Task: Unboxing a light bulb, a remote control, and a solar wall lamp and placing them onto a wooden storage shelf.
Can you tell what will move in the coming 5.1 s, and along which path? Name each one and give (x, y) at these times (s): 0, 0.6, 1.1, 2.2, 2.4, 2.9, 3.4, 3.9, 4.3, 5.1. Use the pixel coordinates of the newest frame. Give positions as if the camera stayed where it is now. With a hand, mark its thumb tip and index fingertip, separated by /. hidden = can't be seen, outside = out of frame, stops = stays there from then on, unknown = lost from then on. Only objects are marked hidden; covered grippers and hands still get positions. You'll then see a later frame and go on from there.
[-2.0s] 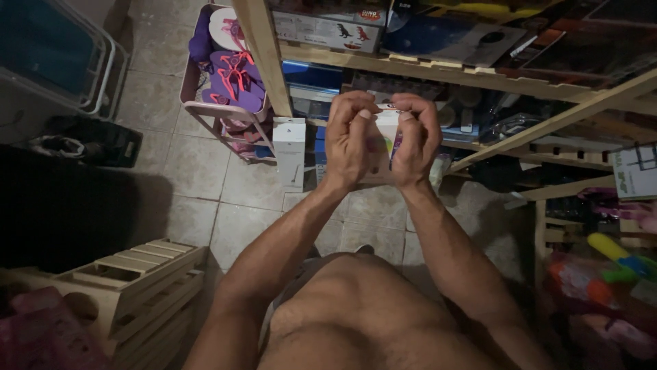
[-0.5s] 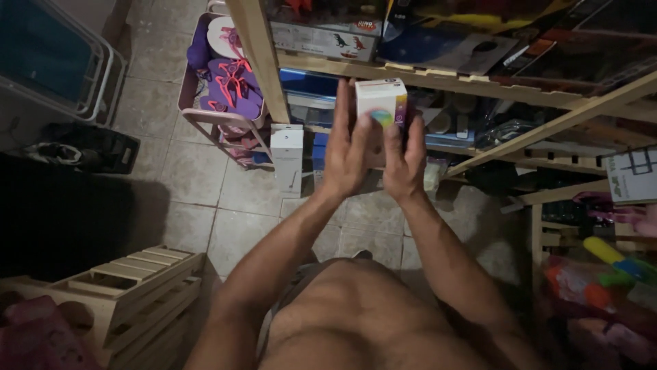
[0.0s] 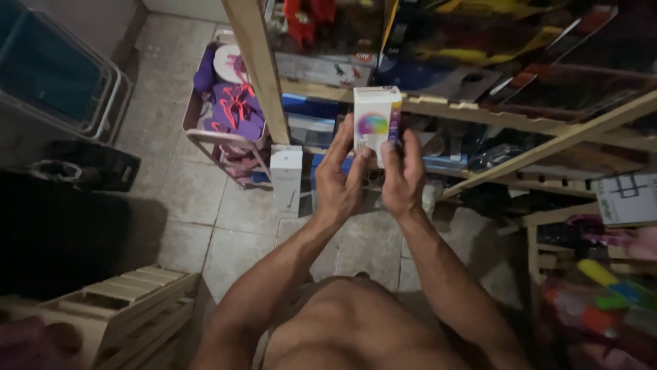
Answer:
white light bulb box: (377, 123) (388, 98) outside hidden hidden hidden outside outside outside outside
left hand: (365, 150)/(350, 120) (375, 130)/(357, 96) (419, 3)/outside unknown
right hand: (390, 144)/(397, 129) (393, 130)/(410, 107) outside unknown

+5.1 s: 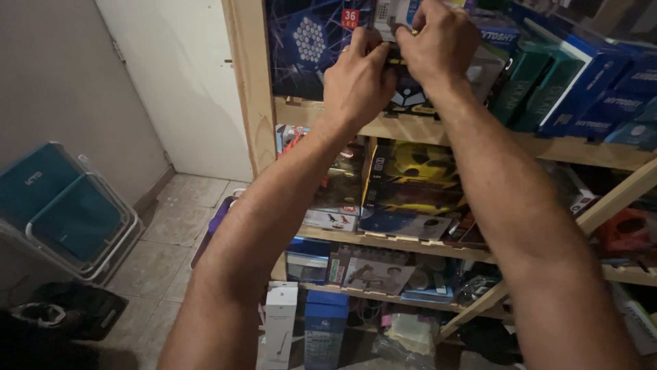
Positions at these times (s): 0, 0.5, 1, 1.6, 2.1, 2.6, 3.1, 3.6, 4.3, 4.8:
white light bulb box: (392, 13) (395, 30) (395, 30) (395, 30) (395, 30) (403, 35) (411, 39) (410, 48) (397, 64) (382, 111)
black solar wall lamp box: (406, 84) (412, 83) (421, 88) (429, 93) (432, 93) (438, 98) (432, 113) (431, 130) (429, 138) (404, 195)
left hand: (392, 69)/(383, 53) (391, 74)/(385, 50) (394, 81)/(390, 42) (413, 92)/(415, 47) (419, 103)/(414, 36) (447, 85)/(412, 20) (404, 58)/(396, 18) (398, 73)/(403, 24) (400, 77)/(393, 57) (380, 199)/(365, 161)
right hand: (404, 26)/(418, 29) (420, 58)/(439, 48) (425, 89)/(454, 58) (418, 120)/(439, 54) (446, 117)/(446, 55) (447, 126)/(454, 58) (454, 146)/(457, 72) (441, 162)/(458, 88) (429, 170)/(450, 97) (413, 226)/(432, 159)

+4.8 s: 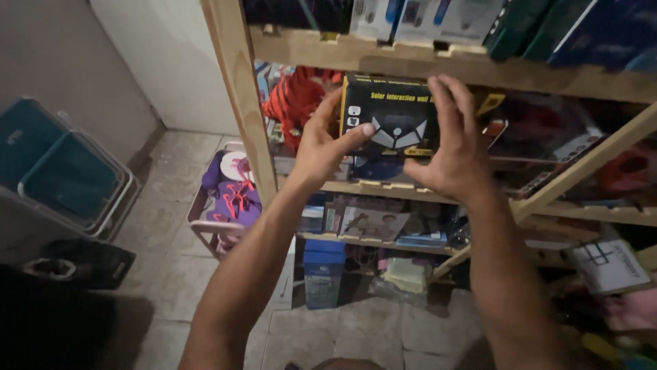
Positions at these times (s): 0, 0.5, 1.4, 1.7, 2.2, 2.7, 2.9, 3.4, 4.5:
black solar wall lamp box: (392, 118) (368, 191) (361, 236) (363, 237) (362, 256) (355, 262) (354, 263) (342, 247) (354, 225)
clear bubble wrap bag: hidden hidden hidden hidden hidden hidden hidden (341, 236) (349, 214)
left hand: (369, 129)/(354, 87) (349, 205)/(329, 165) (345, 265)/(322, 217) (352, 263)/(324, 224) (351, 276)/(333, 237) (349, 280)/(331, 240) (347, 279)/(330, 241) (336, 266)/(309, 228) (354, 271)/(326, 240)
right hand: (407, 161)/(431, 81) (388, 199)/(406, 163) (373, 259)/(394, 210) (371, 249)/(390, 212) (358, 274)/(379, 235) (361, 282)/(376, 244) (358, 284)/(378, 246) (359, 263)/(369, 247) (335, 259)/(373, 231)

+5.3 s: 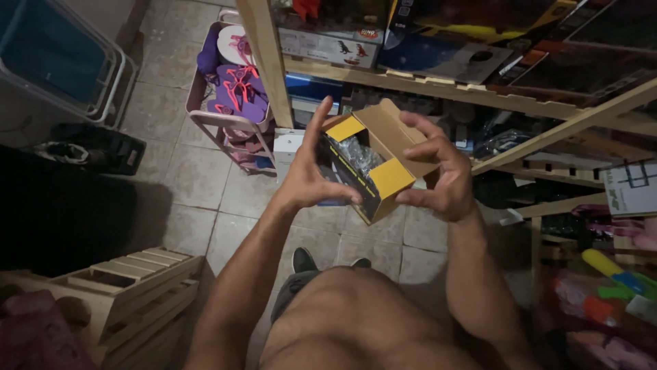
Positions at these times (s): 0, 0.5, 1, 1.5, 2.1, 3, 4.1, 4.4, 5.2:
black solar wall lamp box: (368, 162) (372, 139) (372, 138) (371, 137) (372, 135) (376, 133) (374, 138) (375, 145) (370, 151)
clear bubble wrap bag: (359, 154) (372, 139) (372, 138) (375, 136) (379, 136) (375, 131) (372, 135) (364, 142) (364, 148)
left hand: (360, 205)/(322, 98) (369, 163)/(333, 102) (365, 154)/(330, 102) (352, 148)/(320, 104) (356, 141)/(329, 98) (313, 130)/(318, 101) (365, 160)/(331, 108) (371, 168)/(339, 111) (370, 176)/(341, 118)
right hand: (395, 200)/(408, 156) (393, 171)/(410, 112) (392, 152)/(407, 112) (441, 133)/(444, 106) (391, 157)/(420, 128) (398, 157)/(434, 134) (406, 140)/(419, 119) (385, 149)/(381, 137) (379, 156)/(386, 158)

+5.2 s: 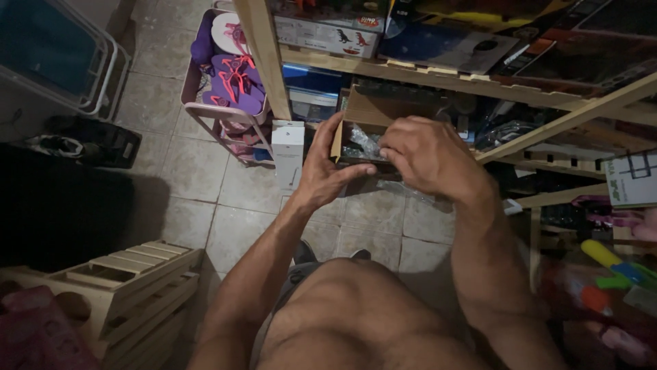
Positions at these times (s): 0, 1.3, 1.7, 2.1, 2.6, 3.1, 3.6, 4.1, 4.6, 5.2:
black solar wall lamp box: (372, 146) (375, 168) (377, 174) (374, 173) (370, 172) (371, 171) (379, 176) (378, 182) (375, 184) (363, 161)
clear bubble wrap bag: (365, 143) (373, 134) (364, 135) (357, 137) (368, 153) (377, 151) (382, 137) (384, 137) (379, 139) (344, 89)
black solar wall lamp: hidden (373, 128) (365, 131) (369, 131) (378, 147) (388, 142) (405, 122) (414, 122) (456, 95) (446, 111)
left hand: (372, 172)/(342, 111) (368, 176)/(353, 125) (360, 160)/(358, 142) (361, 159)/(356, 143) (371, 167)/(361, 146) (369, 170)/(361, 137) (370, 163)/(360, 139) (367, 163)/(362, 163) (356, 160)/(356, 157) (331, 132)/(332, 132)
right hand: (382, 151)/(389, 153) (406, 124)/(406, 126) (396, 129)/(395, 128) (384, 132)/(375, 108) (381, 158)/(372, 130) (389, 155)/(384, 130) (400, 132)/(408, 106) (409, 122)/(423, 98) (488, 96)/(523, 74) (445, 130)/(479, 106)

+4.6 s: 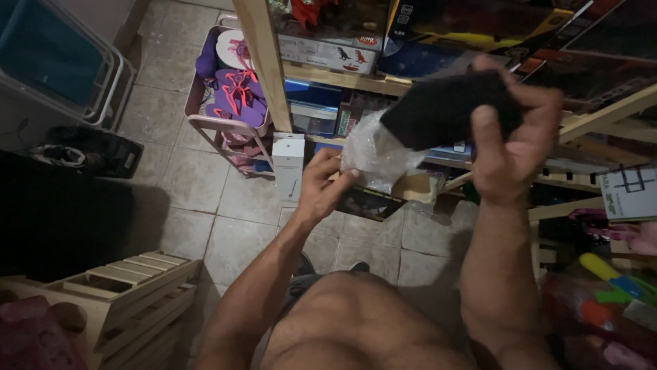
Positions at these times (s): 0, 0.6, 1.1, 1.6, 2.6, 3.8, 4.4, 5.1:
black solar wall lamp box: (374, 195) (362, 172) (368, 166) (372, 161) (366, 159) (357, 171) (352, 179) (352, 182)
clear bubble wrap bag: (378, 152) (345, 103) (348, 84) (352, 82) (321, 84) (322, 104) (321, 118) (324, 122)
black solar wall lamp: (450, 111) (442, 126) (404, 134) (386, 147) (379, 132) (410, 116) (419, 110) (416, 122)
left hand: (356, 172)/(356, 169) (332, 144)/(332, 144) (336, 132)/(340, 140) (341, 123)/(345, 133) (324, 125)/(323, 119) (326, 143)/(327, 148) (322, 153)/(322, 151) (322, 158)/(321, 154)
right hand: (480, 112)/(512, 92) (440, 143)/(473, 121) (413, 143)/(423, 130) (399, 148)/(404, 136) (400, 145)/(431, 106) (432, 120)/(468, 90) (458, 104)/(470, 86) (460, 94)/(437, 79)

